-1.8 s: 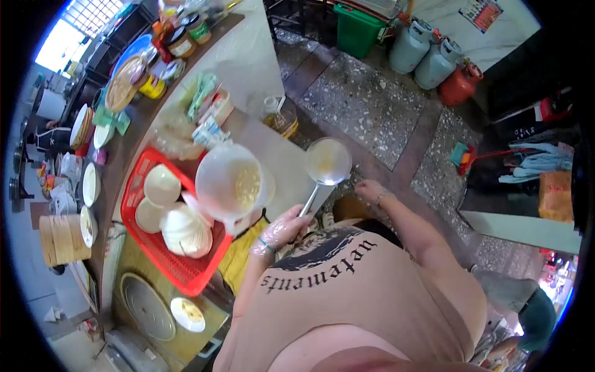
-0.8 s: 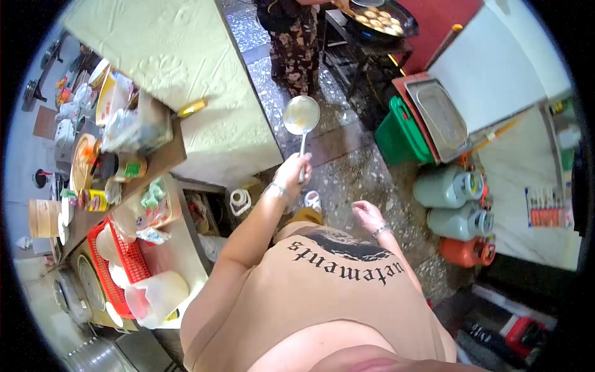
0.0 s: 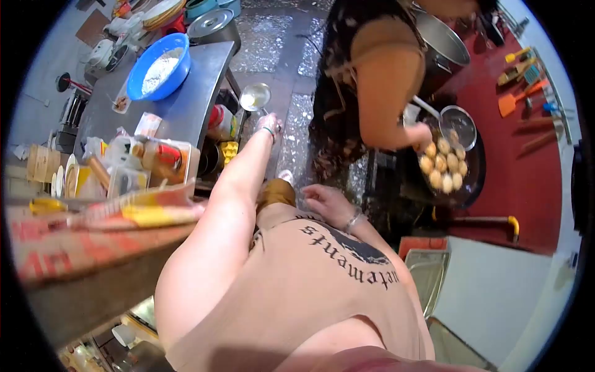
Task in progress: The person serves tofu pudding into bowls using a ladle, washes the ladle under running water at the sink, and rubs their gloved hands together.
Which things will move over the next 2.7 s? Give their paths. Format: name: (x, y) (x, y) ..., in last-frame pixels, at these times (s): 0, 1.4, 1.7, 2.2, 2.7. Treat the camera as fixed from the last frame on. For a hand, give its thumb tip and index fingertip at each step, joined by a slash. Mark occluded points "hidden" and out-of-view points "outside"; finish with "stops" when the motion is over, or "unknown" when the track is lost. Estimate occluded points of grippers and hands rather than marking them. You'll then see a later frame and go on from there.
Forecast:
shallow steel ladle: (258, 100) outside outside outside outside
left hand: (275, 115)/(276, 115) outside outside outside outside
right hand: (308, 202)/(305, 191) outside outside outside outside

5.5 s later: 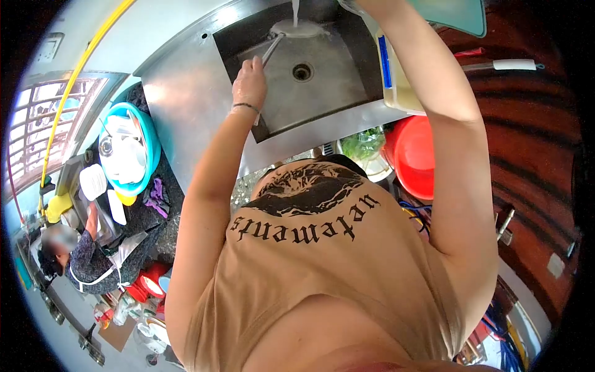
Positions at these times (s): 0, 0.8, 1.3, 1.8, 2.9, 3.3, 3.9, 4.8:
shallow steel ladle: hidden hidden (274, 53) (189, 100) (246, 348) (218, 367) (233, 338) outside

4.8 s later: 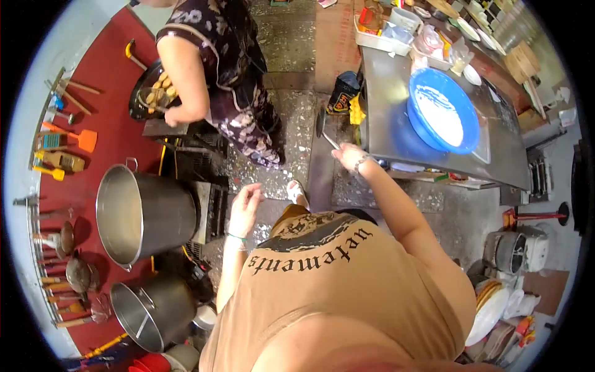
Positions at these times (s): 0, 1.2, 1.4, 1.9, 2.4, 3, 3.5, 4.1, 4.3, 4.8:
shallow steel ladle: (323, 130) (279, 18) (270, 13) outside (344, 11) outside outside outside outside outside
left hand: (260, 192)/(262, 186) (285, 22)/(281, 24) (283, 20)/(278, 23) (273, 1)/(271, 3) outside outside outside outside outside outside
right hand: (333, 153)/(341, 154) (290, 25)/(289, 27) (283, 20)/(283, 22) outside (338, 11)/(341, 14) outside outside outside outside outside

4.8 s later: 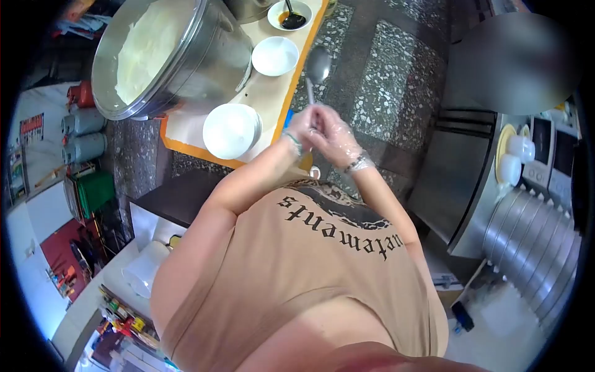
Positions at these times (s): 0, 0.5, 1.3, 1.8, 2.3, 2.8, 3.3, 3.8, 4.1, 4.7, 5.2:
shallow steel ladle: (315, 73) (282, 54) (282, 46) (279, 49) (276, 54) stops
left hand: (318, 103)/(323, 113) (301, 65)/(308, 70) (297, 28)/(302, 26) (293, 22)/(296, 25) outside unknown
right hand: (314, 131)/(321, 107) (376, 51)/(377, 47) outside outside outside outside outside outside outside unknown

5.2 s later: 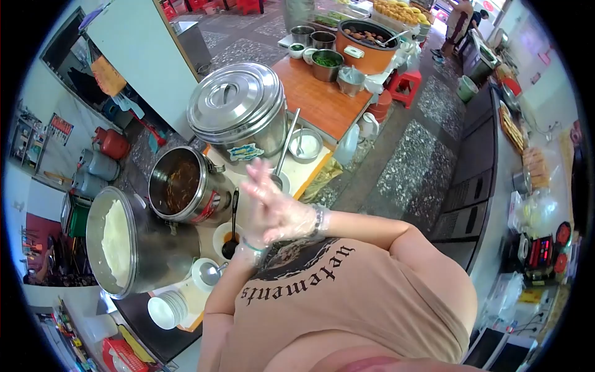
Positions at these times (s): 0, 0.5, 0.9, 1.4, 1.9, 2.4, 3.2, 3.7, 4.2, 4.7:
small round steel pot lid: (232, 95) (232, 95) (232, 95) (232, 95) (232, 95) (232, 95) (232, 95) (232, 95) (232, 95) (222, 102)
left hand: (273, 198)/(254, 168) (280, 206)/(282, 177) (273, 211)/(273, 215) (290, 220)/(299, 219) (310, 221)/(314, 212) (350, 156)/(339, 129) (415, 99)/(411, 84) (368, 97)/(358, 76) (308, 157)/(286, 145) (238, 249)/(215, 246)
right hand: (265, 229)/(249, 181) (261, 236)/(244, 193) (264, 213)/(249, 204) (269, 201)/(253, 206) (256, 237)/(264, 227) (344, 198)/(365, 154) (401, 167)/(396, 168) (355, 161)/(353, 163) (299, 131)/(290, 125) (210, 100)/(214, 91)

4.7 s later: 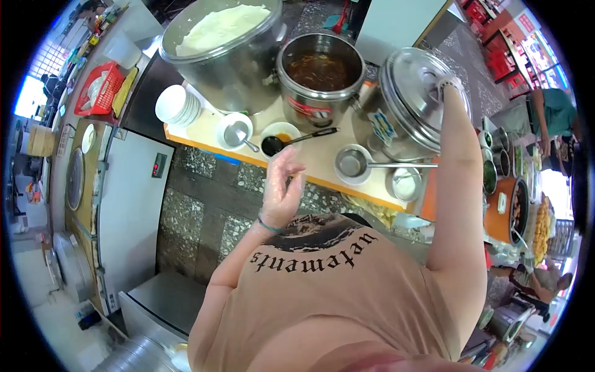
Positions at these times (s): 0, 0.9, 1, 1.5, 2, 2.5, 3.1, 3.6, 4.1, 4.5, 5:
small round steel pot lid: (428, 88) (325, 63) (323, 64) (316, 58) stops
left hand: (297, 179)/(290, 150) (244, 117)/(236, 100) (253, 118)/(244, 101) (226, 137)/(215, 122) (109, 203)/(131, 202) (70, 201)/(78, 191) (50, 149)/(57, 134) (65, 112)/(63, 104) (65, 107)/(73, 99) (62, 149)/(69, 141) (99, 222)/(106, 216)
right hand: (427, 75)/(435, 76) (321, 48)/(320, 38) (319, 49)/(318, 39) (299, 47)/(303, 39) (115, 228)/(110, 225) (70, 206)/(75, 219) (60, 148)/(63, 152) (63, 131)/(72, 114) (69, 138)/(75, 131) (77, 181)/(84, 179) (111, 227)/(117, 227)

